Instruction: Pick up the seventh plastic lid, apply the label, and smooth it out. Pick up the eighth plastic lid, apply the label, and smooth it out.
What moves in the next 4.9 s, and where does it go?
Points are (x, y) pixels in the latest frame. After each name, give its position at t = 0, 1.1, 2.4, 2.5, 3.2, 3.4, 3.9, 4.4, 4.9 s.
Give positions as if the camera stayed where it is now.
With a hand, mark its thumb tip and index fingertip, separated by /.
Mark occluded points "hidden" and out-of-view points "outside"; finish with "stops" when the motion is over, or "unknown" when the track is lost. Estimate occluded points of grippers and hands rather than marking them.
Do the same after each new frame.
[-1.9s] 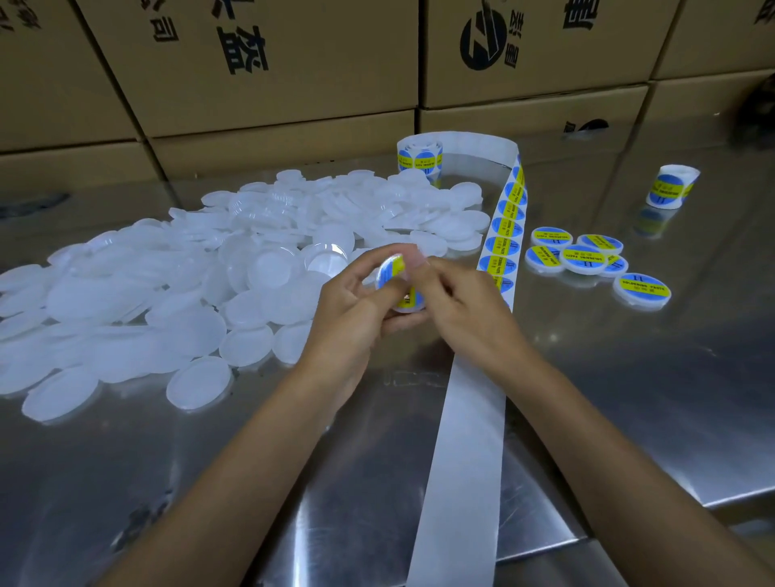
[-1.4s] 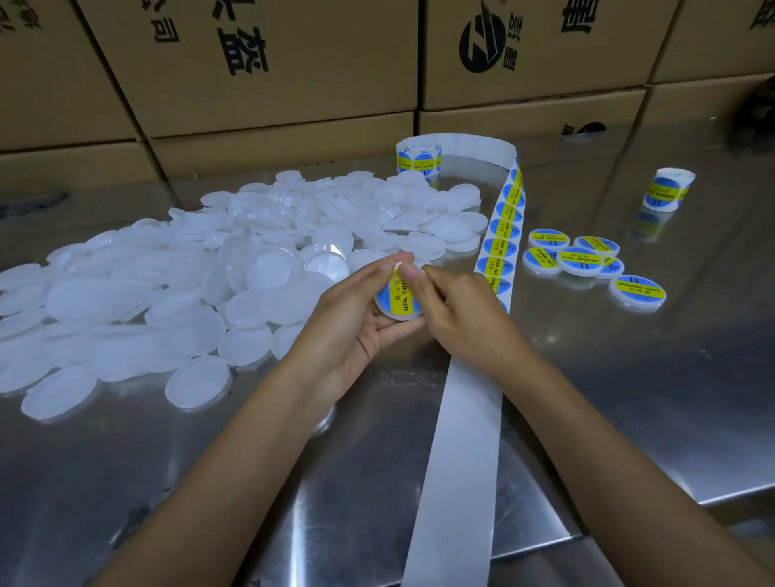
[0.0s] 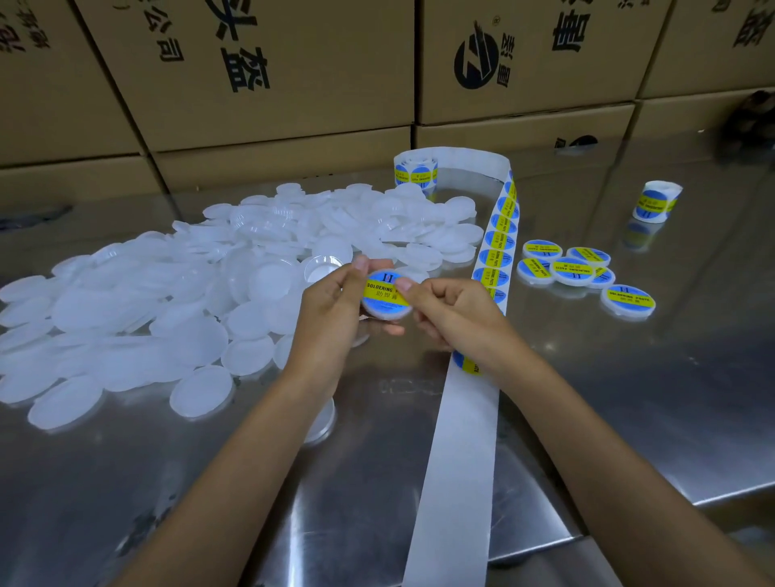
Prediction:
white plastic lid: (387, 295) (577, 277) (572, 287) stops
white plastic lid: (358, 333) (356, 328) (416, 313) (416, 313) (409, 311) (392, 290) (394, 283) stops
long strip of labels: (470, 382) (470, 382) (453, 393) (454, 394) (443, 382) stops
round blue and yellow label: (467, 362) (467, 362) (445, 363) (446, 361) (466, 286) (412, 261) (397, 280) stops
left hand: (363, 259)/(392, 264) (372, 333)/(368, 329) (397, 295)/(413, 301) (399, 298)/(412, 302) (392, 303)/(412, 300) (372, 282)/(394, 282) (373, 276)/(395, 271) (377, 275)/(397, 271) (378, 277)/(402, 273)
right hand: (398, 276)/(419, 318) (515, 273)/(499, 273) (439, 371)/(440, 345) (441, 368)/(438, 339) (463, 285)/(474, 277) (406, 258)/(423, 252) (392, 275)/(403, 273) (395, 276)/(407, 274) (389, 285)/(408, 275)

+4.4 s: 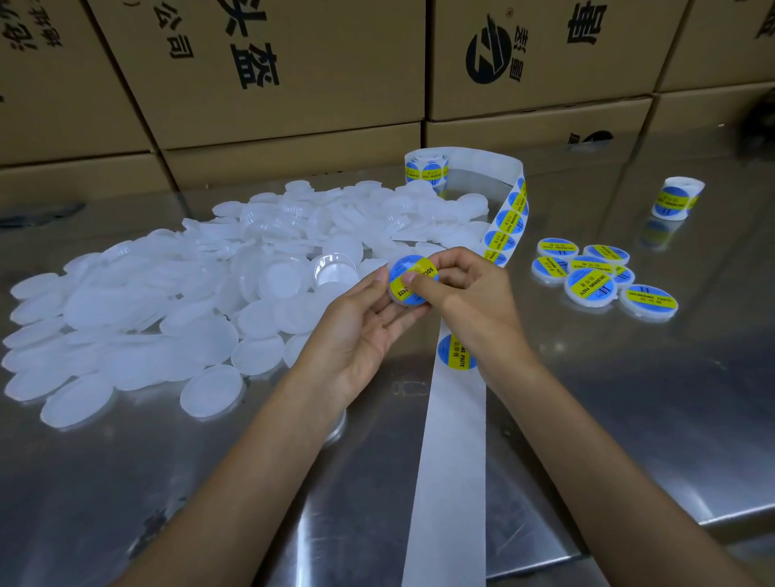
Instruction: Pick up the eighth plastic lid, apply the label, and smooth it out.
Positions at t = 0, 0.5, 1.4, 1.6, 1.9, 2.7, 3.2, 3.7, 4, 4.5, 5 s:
white plastic lid: (412, 281) (414, 283) (414, 280) (419, 277) (418, 282) (409, 278) (404, 289) (392, 303) (400, 287) (409, 276) (400, 275)
round blue and yellow label: (413, 280) (415, 282) (412, 278) (417, 275) (416, 282) (409, 277) (404, 287) (391, 303) (400, 285) (408, 276) (400, 275)
left hand: (389, 274)/(410, 270) (390, 276)/(415, 271) (394, 277)/(415, 272) (394, 278)/(418, 268) (406, 276)/(428, 269) (397, 263)/(420, 263) (396, 260)/(412, 303) (389, 249)/(383, 327) (376, 253)/(408, 298) (418, 295)/(420, 302) (375, 257)/(401, 295)
right hand: (408, 275)/(420, 272) (401, 284)/(421, 274) (388, 280)/(424, 261) (390, 270)/(412, 292) (419, 251)/(444, 311) (418, 265)/(441, 312) (406, 258)/(430, 316) (406, 272)/(430, 328) (386, 272)/(416, 321) (432, 256)/(435, 318) (410, 266)/(436, 309)

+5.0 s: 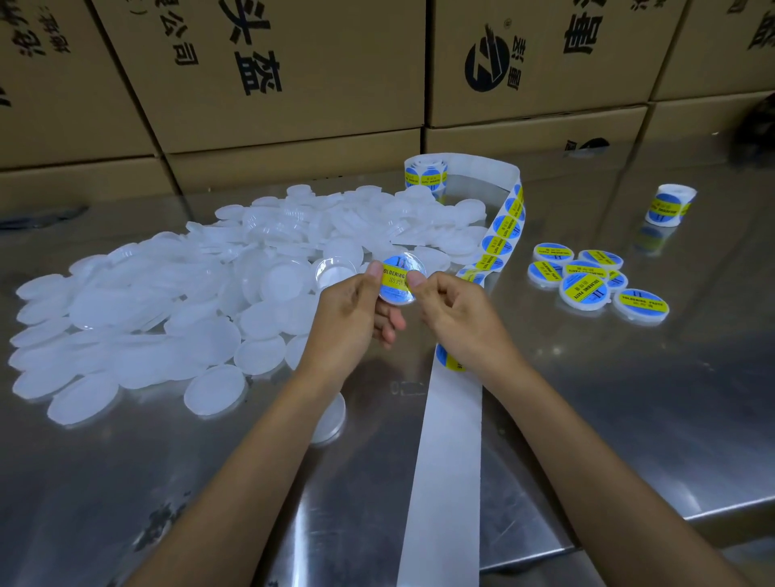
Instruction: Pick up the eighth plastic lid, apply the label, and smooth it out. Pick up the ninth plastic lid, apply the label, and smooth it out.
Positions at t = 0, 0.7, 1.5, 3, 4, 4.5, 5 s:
white plastic lid: (398, 278) (572, 253) hidden (597, 289) stops
white plastic lid: hidden (402, 309) (396, 309) (386, 285) (402, 304) (432, 297) (440, 276)
round blue and yellow label: (398, 278) (571, 252) hidden (597, 286) stops
left hand: (375, 260)/(399, 298) (402, 304)/(422, 304) (395, 305)/(418, 302) (366, 271)/(380, 277) (384, 284)/(397, 291) (416, 299)/(424, 298) (424, 277)/(432, 277)
right hand: (409, 270)/(433, 311) (560, 260)/(536, 268) (551, 256)/(538, 256) (445, 263)/(436, 266) (463, 323)/(468, 303) (463, 328)/(455, 322) (441, 347)/(453, 323)

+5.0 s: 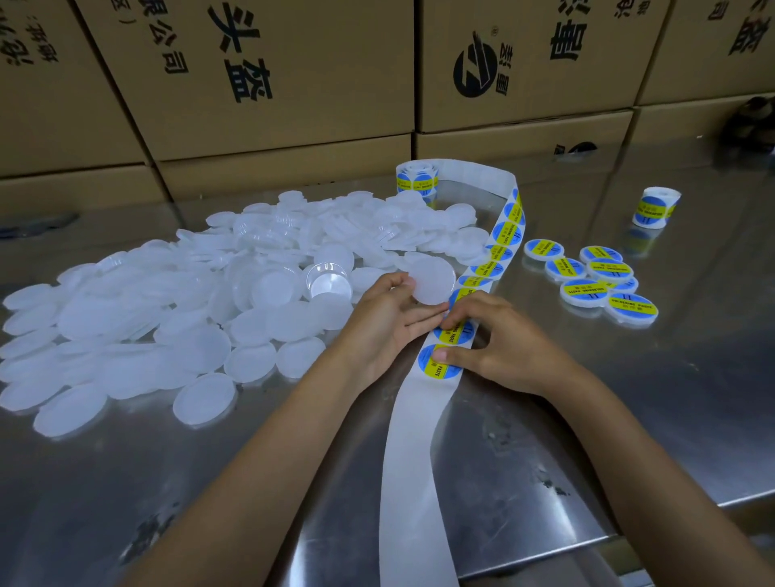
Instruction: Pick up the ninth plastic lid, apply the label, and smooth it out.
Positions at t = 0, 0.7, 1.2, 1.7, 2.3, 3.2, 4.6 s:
white plastic lid: (430, 281) (432, 283) (429, 285) (412, 272) (420, 274) (421, 271) (414, 279)
long strip of labels: (432, 387) (436, 382) (439, 369) stops
round blue and yellow label: (440, 361) (441, 348) (460, 299) (430, 262) (425, 270) (421, 268) (414, 278)
left hand: (414, 282)/(422, 282) (417, 286)/(425, 282) (418, 289)/(424, 290) (400, 282)/(411, 267) (403, 278)/(417, 269) (405, 280)/(422, 267) (403, 263)/(414, 277)
right hand: (431, 351)/(443, 327) (436, 341)/(443, 331) (456, 302)/(462, 287) (420, 266)/(430, 249) (415, 273)/(426, 259) (407, 267)/(435, 252) (421, 256)/(451, 313)

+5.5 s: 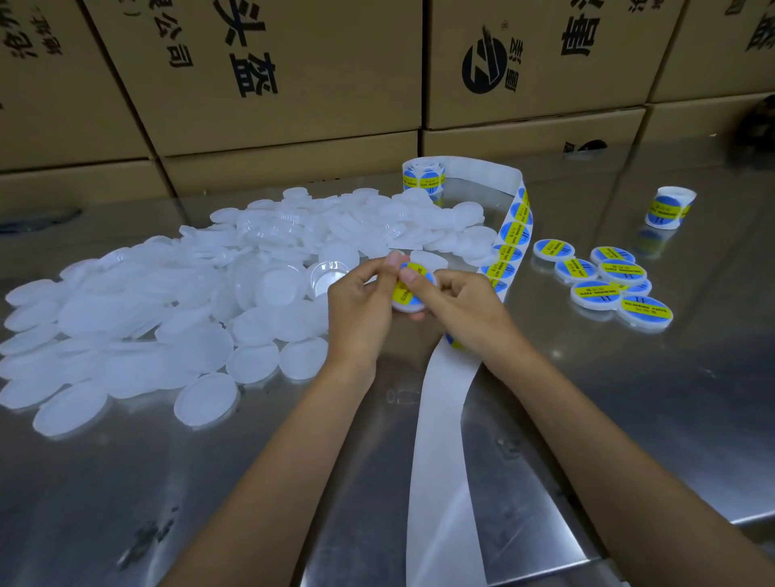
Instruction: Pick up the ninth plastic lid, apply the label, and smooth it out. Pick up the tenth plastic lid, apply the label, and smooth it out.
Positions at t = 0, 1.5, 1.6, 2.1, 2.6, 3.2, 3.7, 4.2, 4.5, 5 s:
white plastic lid: (412, 287) (419, 284) (425, 284) (419, 281) (420, 285) (459, 257) (608, 255) (591, 265) stops
round blue and yellow label: (412, 286) (419, 284) (425, 284) (419, 281) (420, 285) (459, 256) (608, 253) (591, 263) stops
left hand: (395, 257)/(410, 261) (418, 275)/(421, 253) (424, 285)/(428, 250) (424, 275)/(426, 247) (423, 293)/(426, 251) (433, 272)/(419, 242) (418, 289)/(425, 274) (410, 308)/(420, 295) (402, 313)/(414, 315) (395, 273)/(408, 276)
right hand: (403, 269)/(423, 307) (426, 257)/(427, 302) (422, 261)/(439, 308) (433, 249)/(441, 308) (425, 265)/(451, 301) (467, 245)/(474, 285) (592, 261)/(580, 266) (533, 257)/(518, 265) (480, 275)/(475, 284) (422, 295)/(427, 297)

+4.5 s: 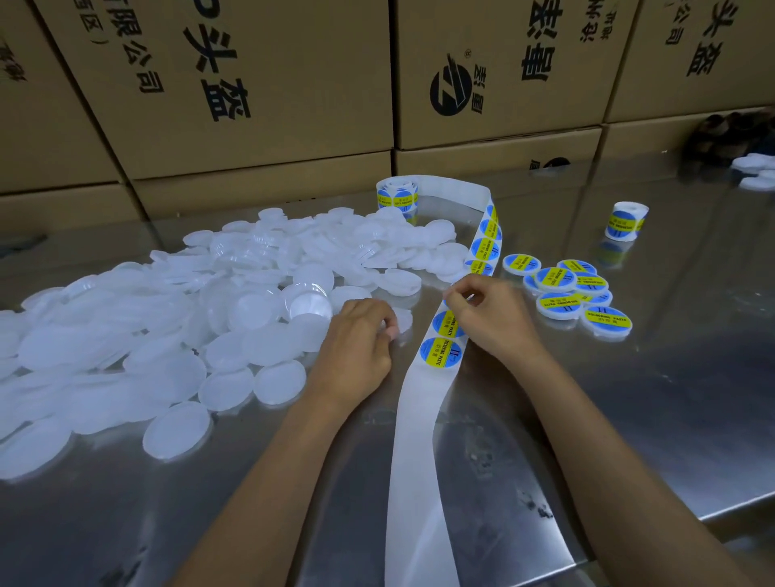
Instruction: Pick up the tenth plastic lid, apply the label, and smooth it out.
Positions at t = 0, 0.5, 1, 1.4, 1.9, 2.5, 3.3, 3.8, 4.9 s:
white plastic lid: (397, 320) (380, 308) (379, 303) (397, 304) (396, 306) (393, 305) (390, 305) (391, 306) (400, 308)
long strip of labels: (429, 385) (429, 385) (419, 392) (419, 399) (424, 393) (423, 387) (417, 382) stops
round blue and yellow label: (440, 352) (440, 352) (425, 364) (420, 372) (419, 357) (410, 349) (392, 301) (392, 303) (400, 305)
left hand: (376, 332)/(388, 333) (368, 293)/(381, 295) (371, 304)/(382, 295) (386, 305)/(400, 296) (386, 306)/(402, 296) (384, 309)/(402, 300) (375, 299)/(399, 294) (376, 301)/(399, 295) (381, 307)/(406, 302)
right hand: (451, 292)/(446, 301) (394, 314)/(400, 315) (416, 357)/(418, 328) (413, 366)/(416, 345) (410, 354)/(415, 342) (406, 345)/(406, 339) (382, 305)/(390, 288) (384, 307)/(389, 290) (375, 301)/(417, 319)

